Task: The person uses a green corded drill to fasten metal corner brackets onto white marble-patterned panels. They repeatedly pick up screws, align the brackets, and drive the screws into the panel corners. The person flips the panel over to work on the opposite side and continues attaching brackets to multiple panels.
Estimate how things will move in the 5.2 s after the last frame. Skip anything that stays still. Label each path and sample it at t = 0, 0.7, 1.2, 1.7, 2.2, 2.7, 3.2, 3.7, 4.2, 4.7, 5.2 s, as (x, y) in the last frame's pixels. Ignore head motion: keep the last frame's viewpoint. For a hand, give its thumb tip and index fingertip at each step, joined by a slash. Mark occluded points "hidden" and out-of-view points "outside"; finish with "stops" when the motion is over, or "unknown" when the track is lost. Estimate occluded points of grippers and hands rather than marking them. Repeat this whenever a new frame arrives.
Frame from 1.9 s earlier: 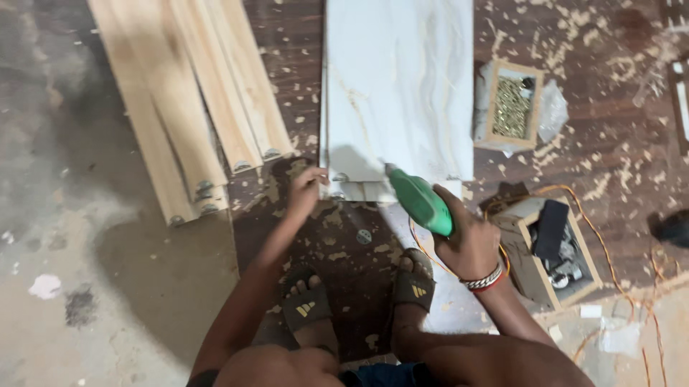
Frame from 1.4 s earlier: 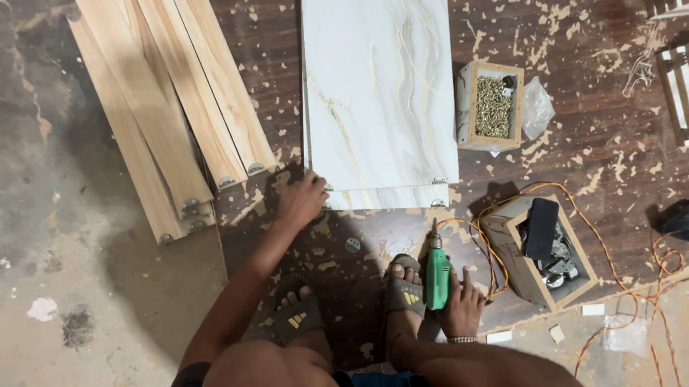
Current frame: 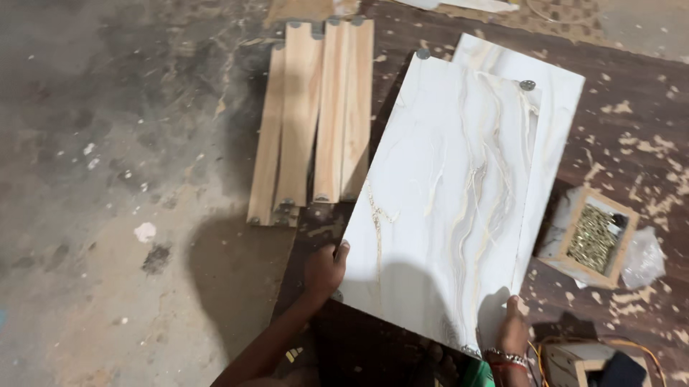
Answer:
white marble-patterned panel: (444, 199) (151, 193) (55, 283) (43, 301) (197, 254) stops
white marble-patterned panel: (551, 113) (551, 113) (551, 113) (551, 113) (551, 113) (551, 113) (474, 168) (493, 174) outside outside (673, 196)
left hand: (347, 244)/(336, 261) (197, 279)/(212, 294) (157, 341)/(169, 353) (164, 337)/(166, 360) (300, 249)/(292, 249) (393, 253)/(391, 246) (393, 265)/(393, 264) (390, 240)/(392, 242) outside outside/(684, 10) (504, 110)/(482, 114)
right hand: (513, 297)/(498, 308) (325, 154)/(337, 181) (208, 215)/(240, 211) (208, 235)/(233, 218) (306, 262)/(296, 238) (464, 290)/(472, 271) (486, 301)/(490, 298) (564, 327)/(557, 316) (469, 245)/(645, 231) outside outside

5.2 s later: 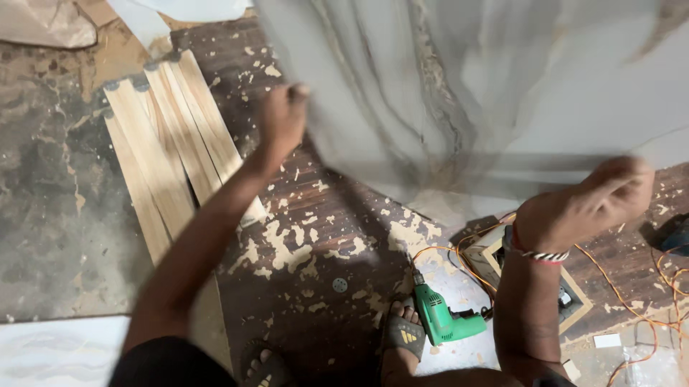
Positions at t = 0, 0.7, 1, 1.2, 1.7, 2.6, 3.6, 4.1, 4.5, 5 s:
white marble-patterned panel: (474, 91) (376, 91) (351, 129) (336, 145) (331, 148) (334, 163) (370, 145) stops
handful of brass screws: hidden hidden hidden hidden hidden hidden (455, 163) (373, 249) (378, 264) (395, 278)
left hand: (310, 85)/(306, 93) (284, 204)/(276, 206) (278, 210)/(276, 221) (272, 208)/(279, 230) (288, 213)/(278, 225) (323, 231)/(312, 227) (327, 222)/(332, 228) (360, 229)/(369, 242) (388, 245)/(389, 255) (413, 262)/(412, 275)
right hand: (625, 178)/(593, 191) (453, 188)/(438, 205) (439, 174)/(430, 208) (415, 165)/(417, 199) (390, 181)/(406, 182) (393, 235)/(416, 212) (449, 159)/(448, 154) (380, 252)/(382, 235) (549, 282)/(555, 283) (536, 296)/(552, 299)

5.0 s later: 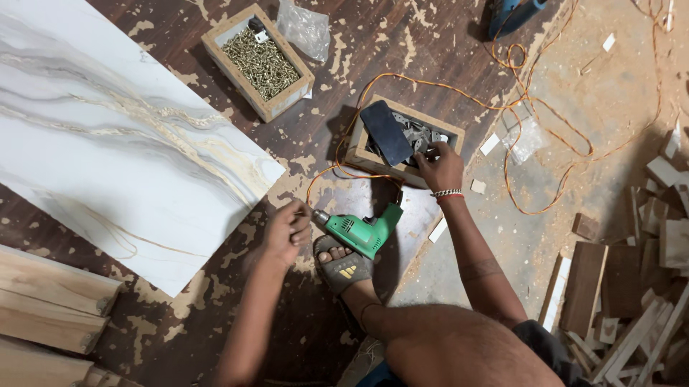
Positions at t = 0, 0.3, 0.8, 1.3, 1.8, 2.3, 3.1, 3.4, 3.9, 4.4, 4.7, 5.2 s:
handful of brass screws: (294, 229) (330, 225) (329, 229) (324, 228) (322, 228) (316, 228) (303, 231) (304, 230) (301, 233) (265, 253) (265, 251) (284, 223)
half-round metal corner bracket: hidden hidden hidden hidden hidden hidden hidden (447, 145) (322, 163) (205, 214) (197, 213) (197, 213)
half-round metal corner bracket: hidden hidden hidden hidden hidden hidden hidden (447, 149) (325, 169) (209, 222) (203, 221) (203, 221)
left hand: (299, 202)/(306, 214) (337, 199)/(341, 213) (335, 204)/(339, 217) (330, 206)/(334, 218) (326, 205)/(330, 216) (319, 204)/(322, 216) (306, 208)/(311, 219) (308, 206)/(313, 218) (295, 215)/(302, 221) (256, 238)/(262, 232) (254, 241)/(265, 241) (287, 205)/(292, 201)
right hand: (415, 151)/(428, 144) (421, 147)/(426, 141) (441, 146)/(441, 132) (420, 139)/(427, 136) (450, 130)/(445, 130) (450, 127)/(447, 134) (449, 128)/(444, 135) (447, 131)/(446, 131) (314, 147)/(311, 151) (201, 225)/(187, 214) (246, 198)/(235, 182) (382, 247)/(350, 205)

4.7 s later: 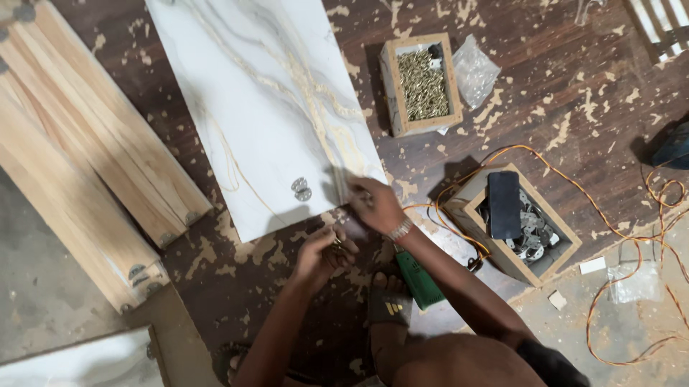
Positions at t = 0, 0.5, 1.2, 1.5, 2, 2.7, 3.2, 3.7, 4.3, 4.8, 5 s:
green corded drill: (418, 279) (414, 273) (416, 257) (405, 254) (408, 257) (398, 263) (436, 242) (446, 233) (447, 229) stops
handful of brass screws: (335, 248) (365, 233) (330, 213) (325, 215) (316, 210) (330, 223) (277, 196) hidden hidden hidden hidden
half-round metal corner bracket: (299, 185) (299, 185) (299, 185) (299, 185) (299, 185) (299, 185) (298, 183) (329, 174) (358, 185) (370, 192) (370, 192)
left hand: (331, 234)/(340, 239) (376, 220)/(381, 219) (333, 195)/(338, 195) (330, 200)/(330, 194) (332, 205)/(333, 202) (332, 206)/(331, 202) (291, 187)/(290, 183) (333, 173)/(334, 181) (357, 196)/(353, 186) (362, 199)/(364, 196) (360, 200)/(363, 195)
right hand: (346, 195)/(344, 176) (431, 302)/(425, 248) (423, 290)/(423, 243) (416, 289)/(412, 240) (421, 290)/(413, 243) (408, 286)/(411, 243) (435, 274)/(434, 256) (439, 264)/(441, 246) (439, 259)/(441, 241) (442, 258)/(445, 242) (440, 259)/(448, 229)

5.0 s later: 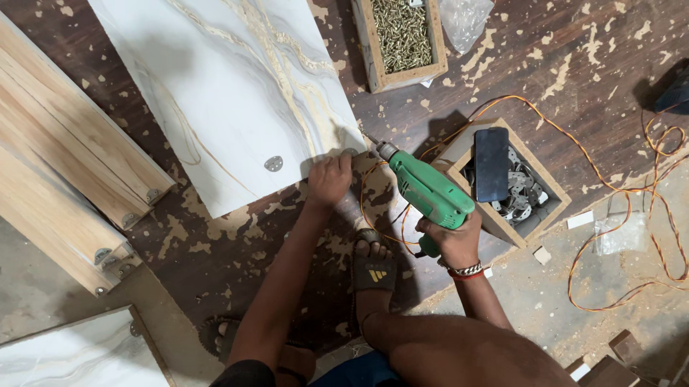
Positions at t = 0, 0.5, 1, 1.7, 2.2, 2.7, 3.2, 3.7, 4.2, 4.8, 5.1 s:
green corded drill: (430, 189) (420, 186) (411, 182) (402, 179) (404, 180) (394, 172) (385, 165) (377, 162) (384, 172) (381, 184) (382, 186)
left hand: (340, 161)/(342, 156) (340, 159)/(343, 152) (345, 159)/(342, 159) (344, 162)/(344, 161) (344, 160)/(344, 163) (346, 165)/(345, 157) (349, 162)/(346, 166) (350, 165)/(351, 158) (343, 159)/(343, 158) (304, 159)/(312, 157) (311, 161)/(323, 161)
right hand: (421, 223)/(430, 191) (426, 218)/(432, 173) (427, 211)/(428, 173) (418, 203)/(416, 164) (420, 206)/(418, 166) (415, 193)/(407, 160) (400, 187)/(402, 151) (394, 184)/(389, 135) (408, 192)/(398, 151) (401, 204)/(390, 166) (401, 209)/(394, 169)

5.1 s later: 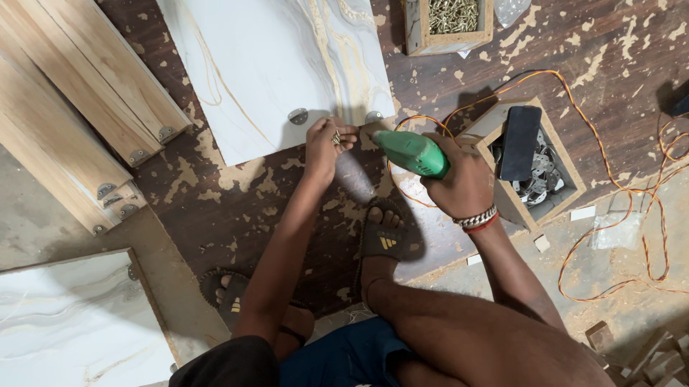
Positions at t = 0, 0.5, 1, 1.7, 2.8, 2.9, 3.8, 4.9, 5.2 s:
green corded drill: (411, 152) (421, 161) (413, 166) (420, 164) (444, 150) (447, 142) (423, 141) (423, 140) (411, 134)
handful of brass screws: (336, 138) (338, 135) (344, 131) (348, 123) (348, 128) (340, 122) hidden hidden hidden
left hand: (331, 122)/(343, 124) (339, 118)/(347, 116) (340, 110)/(345, 117) (343, 103)/(349, 107) (356, 113)/(358, 118) (357, 119)/(357, 116) (365, 124)/(361, 126) (360, 129)/(363, 130) (368, 129)/(362, 134)
right hand: (427, 177)/(427, 134) (427, 193)/(439, 148) (432, 192)/(434, 150) (438, 188)/(445, 152) (441, 188)/(453, 147) (453, 177)/(467, 137) (441, 168)/(441, 123) (442, 162)/(439, 124) (432, 156)/(429, 120)

